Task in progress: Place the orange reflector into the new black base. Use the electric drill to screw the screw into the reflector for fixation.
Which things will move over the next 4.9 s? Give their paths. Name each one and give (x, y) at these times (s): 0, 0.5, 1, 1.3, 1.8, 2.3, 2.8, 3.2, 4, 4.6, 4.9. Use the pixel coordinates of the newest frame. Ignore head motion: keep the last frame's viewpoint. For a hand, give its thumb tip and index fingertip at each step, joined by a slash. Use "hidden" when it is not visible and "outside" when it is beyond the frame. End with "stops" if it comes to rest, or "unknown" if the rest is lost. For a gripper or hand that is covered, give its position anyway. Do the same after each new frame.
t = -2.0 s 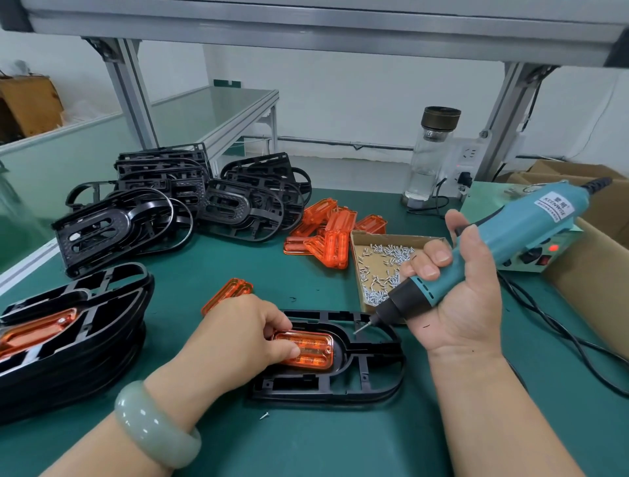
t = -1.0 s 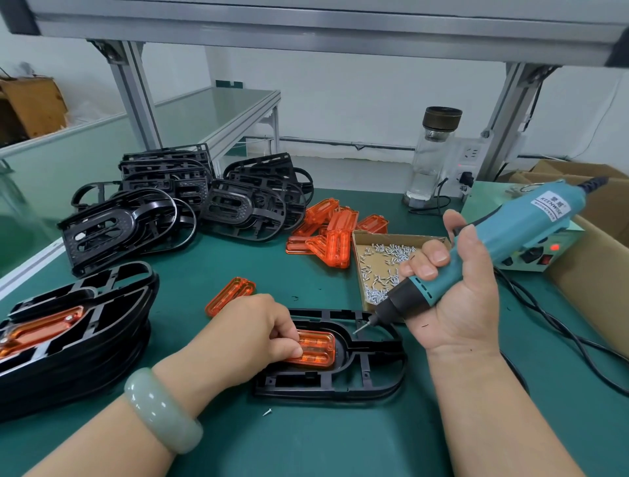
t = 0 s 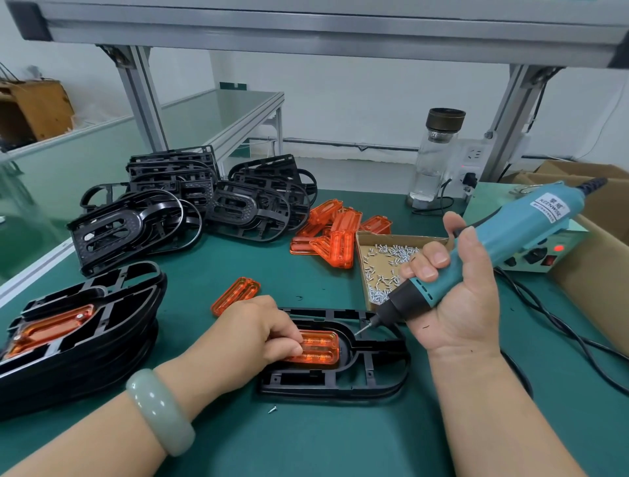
teal electric screwdriver: (486, 247) (488, 247) (487, 246) (490, 246) (501, 243) (495, 239) (490, 240) (493, 241) (493, 241) stops
orange reflector: (310, 347) (310, 344) (310, 350) (317, 350) (343, 339) stops
left hand: (304, 347)/(308, 344) (303, 343)/(310, 336) (304, 343)/(311, 339) (311, 342)/(318, 340) (359, 266)/(369, 256) (378, 291)/(372, 277) (387, 267)/(389, 276) (396, 255)/(414, 259) (379, 276)/(380, 272) (391, 250)/(391, 261) (348, 245)/(351, 239)

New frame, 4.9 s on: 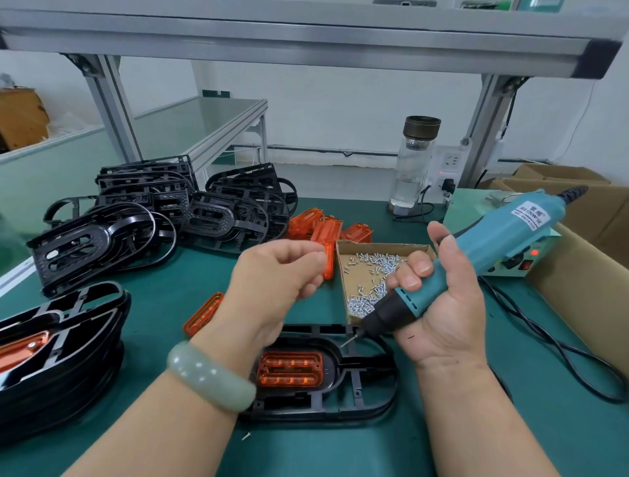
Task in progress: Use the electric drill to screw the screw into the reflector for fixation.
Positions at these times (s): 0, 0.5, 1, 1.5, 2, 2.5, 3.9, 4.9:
teal electric screwdriver: (470, 256) (475, 275) (473, 278) (473, 274) (474, 273) (477, 271) (440, 240) (395, 232)
black plastic base: (320, 374) (320, 374) (320, 374) (320, 374) (320, 374) (320, 374) (338, 377) (338, 378)
orange reflector: (291, 370) (291, 370) (291, 370) (291, 370) (291, 370) (291, 370) (320, 375) (313, 376)
small silver screw: hidden (317, 325) (327, 320) (328, 321) (330, 320) (325, 329) (339, 367) (335, 370)
left hand: (323, 258)/(326, 252) (311, 317)/(316, 305) (316, 320)/(331, 326) (322, 322)/(337, 333) (324, 315)/(334, 333) (299, 322)/(300, 320) (322, 363)/(330, 359) (323, 360)/(334, 350)
right hand: (442, 238)/(429, 227) (455, 239)/(445, 239) (461, 241)/(444, 242) (457, 241)/(442, 238) (453, 241)/(439, 234) (452, 238)/(440, 234) (386, 248)/(387, 239) (333, 272)/(339, 252)

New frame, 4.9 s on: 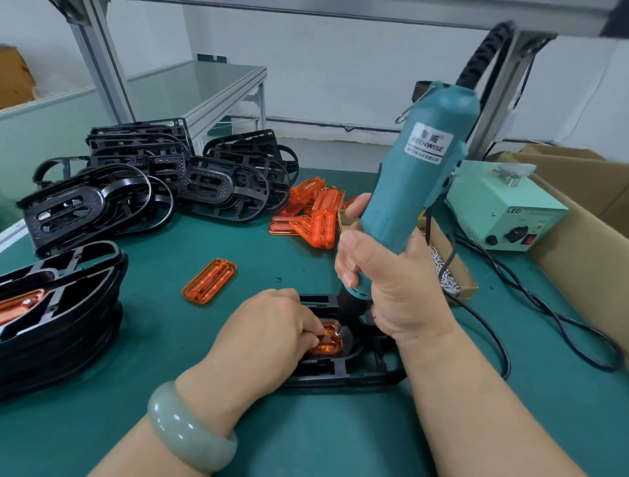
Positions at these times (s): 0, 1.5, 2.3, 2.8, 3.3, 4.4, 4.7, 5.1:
teal electric screwdriver: (406, 193) (459, 198) (459, 205) (465, 210) (465, 232) (468, 245) (471, 244) (473, 243)
left hand: (323, 325)/(335, 317) (326, 303)/(324, 314) (361, 261)/(361, 252) (330, 209)/(336, 214) (302, 282)/(296, 272) (315, 283)/(331, 295) (323, 283)/(336, 298) (324, 280)/(335, 297)
right hand: (339, 234)/(346, 213) (398, 212)/(398, 192) (408, 210)/(405, 192) (413, 208)/(413, 191) (428, 209)/(433, 201) (452, 203)/(443, 227) (454, 204)/(445, 208) (448, 206)/(443, 211)

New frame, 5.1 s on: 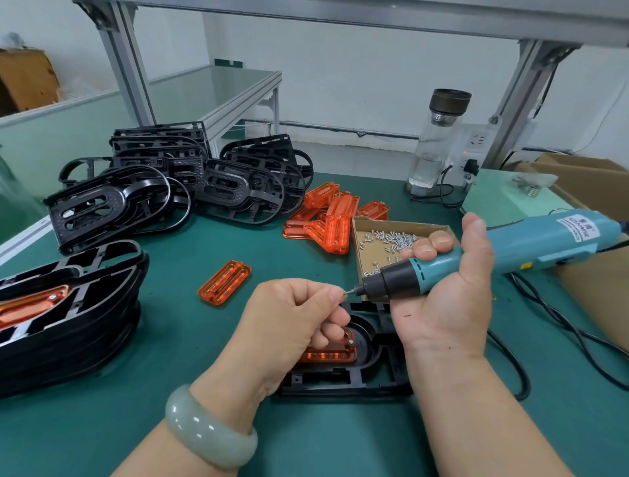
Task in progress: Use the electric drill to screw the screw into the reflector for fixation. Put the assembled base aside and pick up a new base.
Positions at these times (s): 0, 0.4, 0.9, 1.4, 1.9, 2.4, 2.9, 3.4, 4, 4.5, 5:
teal electric screwdriver: (494, 254) (496, 254) (477, 245) (441, 233) (420, 222) (343, 193) (373, 196) (380, 201) (477, 224) (497, 229) (515, 243)
black plastic base: (353, 352) (353, 352) (362, 353) (361, 352) (361, 352) (361, 352) (361, 352) (361, 352) (361, 352) (361, 352) (330, 352)
small silver screw: (346, 293) (335, 297) (327, 319) (312, 334) (309, 338) (306, 340) (306, 338) (306, 338) (306, 338) hidden hidden
left hand: (340, 286)/(351, 303) (300, 301)/(303, 304) (314, 359)/(314, 326) (320, 356)/(316, 327) (321, 356)/(317, 330) (320, 355)/(312, 343) (322, 356)/(316, 342) (322, 355)/(321, 335) (315, 350)/(318, 315) (325, 317)/(325, 298) (347, 384)/(347, 336)
right hand: (469, 215)/(463, 220) (472, 216)/(467, 225) (440, 217)/(440, 216) (390, 226)/(396, 214) (357, 225)/(370, 210) (280, 248)/(286, 206) (301, 246)/(312, 227) (308, 248)/(313, 215) (428, 212)/(432, 203) (456, 210)/(460, 209) (485, 206)/(487, 216)

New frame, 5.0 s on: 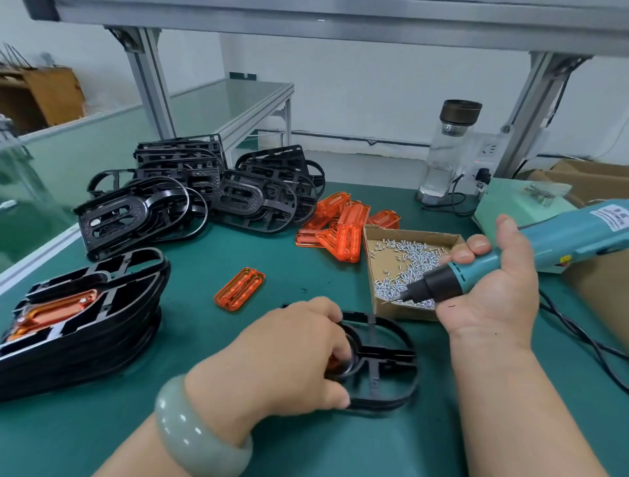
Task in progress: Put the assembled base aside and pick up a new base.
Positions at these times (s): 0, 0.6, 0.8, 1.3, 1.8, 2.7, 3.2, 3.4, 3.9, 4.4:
teal electric screwdriver: (526, 254) (529, 255) (524, 252) (517, 249) (513, 250) (511, 248) (521, 248) (527, 248) (531, 242) (531, 242)
black plastic base: (342, 358) (292, 344) (282, 339) (221, 275) (213, 270) (203, 270) stops
orange reflector: (331, 362) (233, 342) (223, 342) (190, 276) (186, 268) stops
orange reflector: (240, 288) (240, 288) (240, 288) (240, 243) (255, 241) stops
black plastic base: (254, 201) (254, 201) (254, 201) (254, 201) (254, 201) (264, 202) (295, 184) (305, 265) (323, 340) (362, 346)
left hand: (358, 390)/(359, 343) (356, 381)/(348, 307) (347, 372)/(335, 302) (266, 294)/(264, 249) (282, 253)/(275, 231) (283, 214)/(292, 202) (259, 133)/(271, 105) (312, 188)/(338, 184) (372, 291)/(385, 297) (363, 291)/(364, 276)
right hand: (495, 216)/(497, 226) (498, 218)/(499, 228) (496, 218)/(498, 229) (484, 221)/(487, 224) (482, 221)/(484, 222) (477, 222)/(482, 223) (488, 220)/(491, 220) (494, 218)/(498, 222) (500, 217)/(497, 212) (499, 217)/(497, 213)

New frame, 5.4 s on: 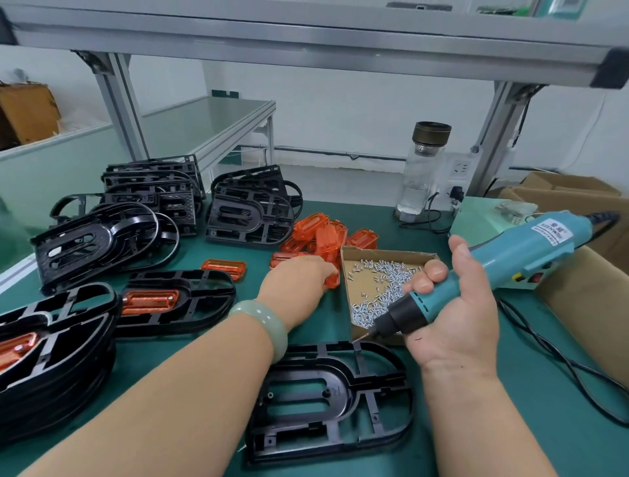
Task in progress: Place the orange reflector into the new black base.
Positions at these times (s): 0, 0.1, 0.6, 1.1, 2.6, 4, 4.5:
teal electric screwdriver: (484, 268) (483, 269) (475, 268) (471, 269) (472, 270) stops
orange reflector: (330, 274) (325, 279) (288, 290) (300, 307) (305, 372) (306, 387) (300, 388)
left hand: (326, 279)/(337, 266) (328, 281)/(336, 268) (267, 282)/(302, 282) (279, 302)/(311, 301) (327, 401)/(324, 352) (297, 373)/(314, 370) (361, 284)/(370, 285)
right hand: (453, 244)/(453, 239) (451, 245)/(451, 238) (441, 246)/(443, 242) stops

